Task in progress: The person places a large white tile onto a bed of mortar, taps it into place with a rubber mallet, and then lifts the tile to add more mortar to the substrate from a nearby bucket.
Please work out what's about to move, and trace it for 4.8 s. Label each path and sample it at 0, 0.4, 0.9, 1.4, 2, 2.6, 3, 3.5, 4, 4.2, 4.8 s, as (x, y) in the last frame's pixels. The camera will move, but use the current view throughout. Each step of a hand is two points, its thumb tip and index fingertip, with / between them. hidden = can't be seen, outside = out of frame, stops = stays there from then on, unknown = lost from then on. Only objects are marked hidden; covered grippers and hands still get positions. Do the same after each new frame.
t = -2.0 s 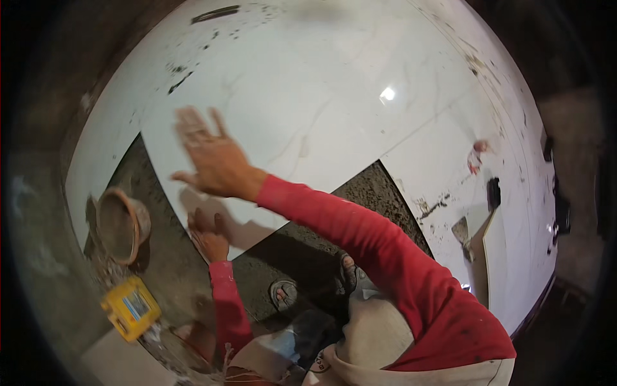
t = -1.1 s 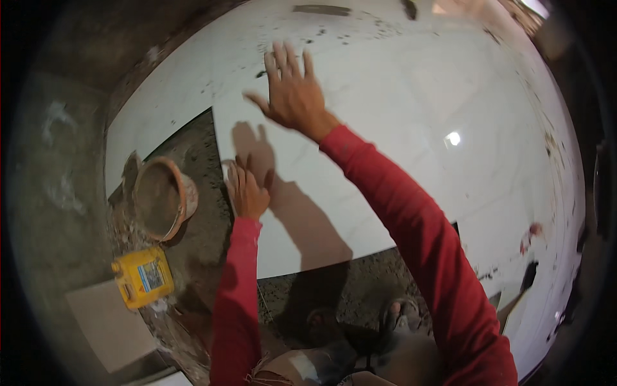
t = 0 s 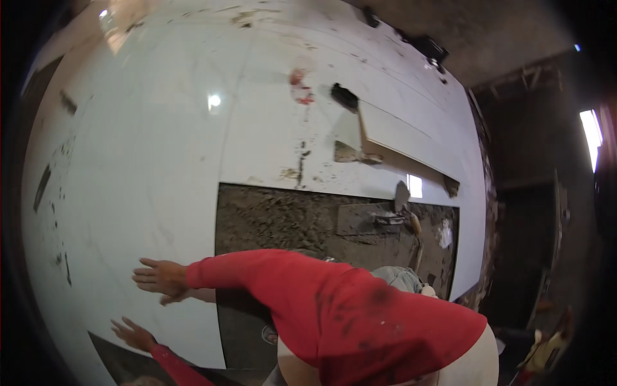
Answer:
left hand: (123, 319)/(110, 321) (123, 320)/(112, 324) (167, 314)/(152, 326) (162, 305)/(150, 322) (176, 305)/(160, 320) (163, 308)/(144, 315) (163, 321)/(167, 320) (198, 314)/(188, 307) (202, 311)/(190, 306) (197, 315)/(186, 310) (166, 334)/(162, 336)
right hand: (164, 306)/(138, 285) (195, 271)/(176, 248) (173, 251)/(152, 228) (145, 243)/(124, 225) (147, 242)/(127, 227) (153, 231)/(135, 212) (164, 222)/(185, 222) (216, 241)/(229, 173) (213, 236)/(229, 172) (212, 233)/(229, 169) (383, 236)/(379, 236)

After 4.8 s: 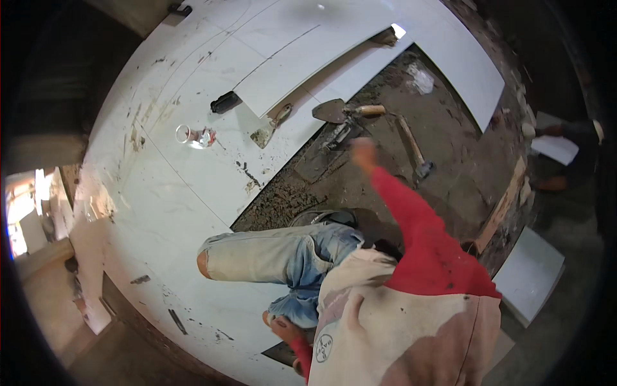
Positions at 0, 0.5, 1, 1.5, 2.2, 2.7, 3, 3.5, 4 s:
rubber mallet with wooden handle: (415, 152) (360, 159) (242, 177) (235, 354) outside (262, 338) (227, 332) (235, 322) (243, 327)
left hand: (281, 317)/(282, 319) (248, 358)/(247, 357) (269, 301)/(263, 299) (225, 377)/(212, 366) outside (256, 355)/(255, 351) (274, 310)/(274, 319) (265, 324)/(263, 335) (264, 326)/(263, 336)
right hand: (355, 144)/(353, 144) (406, 149)/(409, 143) (266, 190)/(265, 174) (261, 339)/(275, 339) outside (271, 323)/(274, 313) (236, 324)/(239, 315) (245, 313)/(242, 310) (248, 321)/(246, 317)

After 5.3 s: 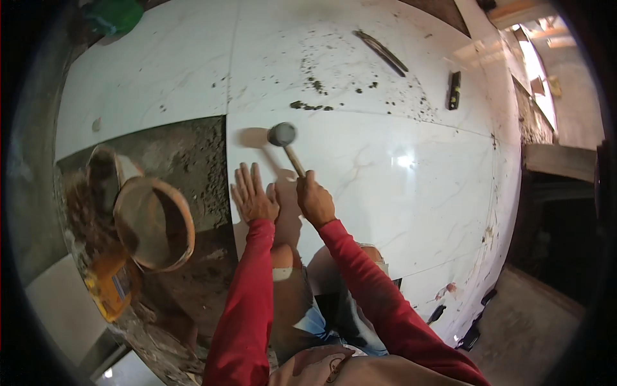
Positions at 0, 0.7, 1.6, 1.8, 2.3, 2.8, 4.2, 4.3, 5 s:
rubber mallet with wooden handle: (291, 153) (281, 141) (317, 147) (321, 145) (342, 144) (375, 144) (355, 159) (360, 169) (362, 220)
left hand: (270, 185)/(255, 164) (269, 185)/(252, 165) (268, 171)/(246, 151) stops
right hand: (298, 182)/(307, 179) (291, 177)/(299, 172) (314, 170)/(322, 174) (321, 174)/(331, 177) (344, 168)/(353, 172) (369, 171)/(377, 173) (354, 184)/(362, 187) (358, 189)/(365, 191) (360, 231)/(368, 231)

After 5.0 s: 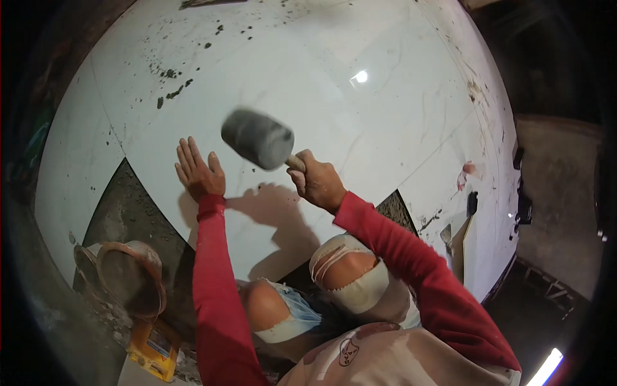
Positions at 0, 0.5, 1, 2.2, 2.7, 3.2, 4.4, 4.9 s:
rubber mallet with wooden handle: (282, 156) (249, 162) (255, 182) (276, 179) (304, 187) (257, 202) (211, 136) (206, 167)
left hand: (211, 155)/(190, 139) (201, 157)/(186, 145) (217, 214)/(199, 204) (234, 215)/(211, 207) (231, 216)/(210, 209) (230, 220)/(210, 211) (236, 221)/(213, 212) (236, 221)/(213, 213)
right hand: (287, 169)/(300, 163) (295, 194)/(305, 182) (280, 207)/(287, 197) (305, 195)/(312, 188) (311, 214)/(317, 205) (306, 231)/(315, 218) (253, 179)/(261, 167) (248, 194)/(258, 183)

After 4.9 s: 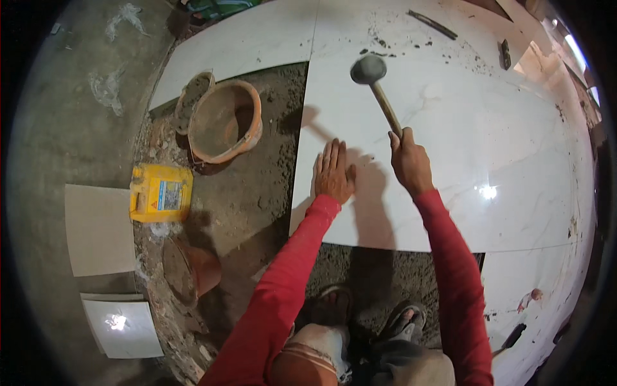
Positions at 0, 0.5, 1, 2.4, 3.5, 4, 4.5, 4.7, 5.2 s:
rubber mallet with wooden handle: (380, 96) (365, 119) (378, 110) (424, 92) (404, 69) (390, 81) (406, 137) (403, 152) (392, 151)
left hand: (352, 167)/(342, 143) (352, 166)/(340, 143) (349, 166)/(341, 142) (377, 142)/(371, 118) (369, 145)/(353, 118) (358, 143)/(351, 119) (348, 141)/(346, 121) (346, 144)/(344, 124) (343, 154)/(341, 133)
right hand: (391, 141)/(402, 142) (378, 138)/(390, 140) (382, 146)/(394, 149) (427, 132)/(436, 138) (403, 119)/(411, 125) (403, 142)/(411, 146) (408, 182)/(419, 185) (410, 194)/(422, 195) (411, 213)/(423, 214)

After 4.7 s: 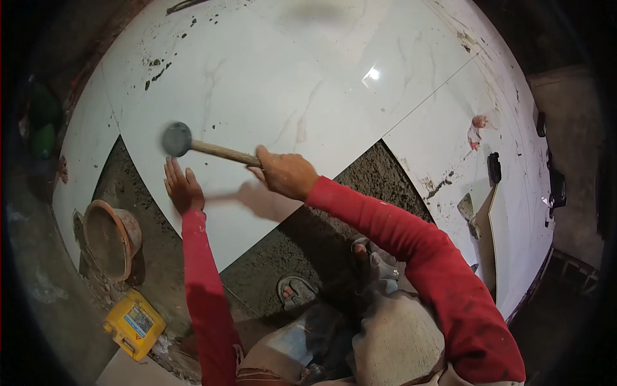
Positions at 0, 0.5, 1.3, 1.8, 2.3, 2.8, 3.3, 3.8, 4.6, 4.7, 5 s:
rubber mallet with wooden handle: (204, 148) (188, 162) (208, 190) (224, 180) (212, 169) (167, 106) (222, 134) (241, 173) (247, 151) (229, 133) (278, 107)
left hand: (187, 171)/(173, 158) (191, 181)/(175, 168) (199, 212)/(183, 197) (197, 213)/(181, 198) (201, 224)/(184, 210) (208, 220)/(187, 210) (211, 225)/(190, 215) (209, 224)/(189, 214) (207, 258)/(198, 258) (205, 258)/(197, 258) (195, 256)/(195, 254)
right hand: (241, 171)/(256, 160) (254, 187)/(270, 175) (260, 209)/(269, 196) (262, 201)/(276, 189) (258, 194)/(273, 183) (224, 141)/(241, 134) (275, 175)/(290, 166) (269, 199)/(284, 191) (268, 178)/(280, 170) (272, 171)/(284, 164) (324, 152)/(331, 145)

